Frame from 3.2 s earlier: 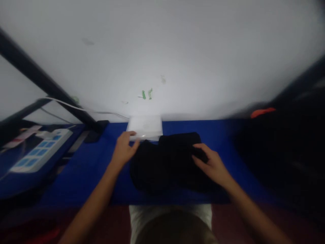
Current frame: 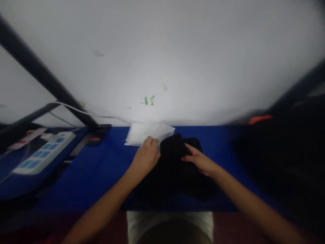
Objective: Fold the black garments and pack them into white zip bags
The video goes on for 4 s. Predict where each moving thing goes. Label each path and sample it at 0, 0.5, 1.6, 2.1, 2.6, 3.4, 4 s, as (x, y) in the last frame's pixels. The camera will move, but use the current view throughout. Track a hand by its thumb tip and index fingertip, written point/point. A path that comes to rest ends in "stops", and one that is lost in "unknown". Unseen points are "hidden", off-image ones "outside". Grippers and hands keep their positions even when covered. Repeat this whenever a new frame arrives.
white zip bag: (158, 134) (160, 149) (159, 151) (161, 151) (161, 151) (157, 149) (156, 147)
left hand: (157, 150)/(159, 145) (170, 161)/(166, 165) (171, 175)/(163, 174) (169, 171)/(170, 170) (167, 170)/(169, 171) (153, 166)/(159, 165) (147, 158)/(151, 159)
right hand: (182, 159)/(178, 144) (177, 158)/(173, 149) (169, 156)/(171, 140) (164, 155)/(169, 139) (166, 160)/(165, 157) (166, 166)/(164, 168) (180, 147)/(180, 145)

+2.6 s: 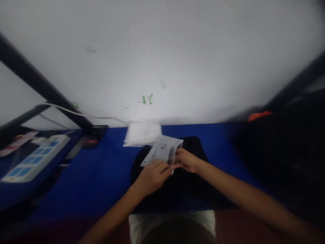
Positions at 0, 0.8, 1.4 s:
white zip bag: (162, 152) (158, 150) (156, 148)
left hand: (169, 170)/(170, 172) (154, 167)/(161, 166) (148, 160)/(152, 160)
right hand: (167, 160)/(166, 157) (167, 167)/(165, 169) (181, 146)/(180, 144)

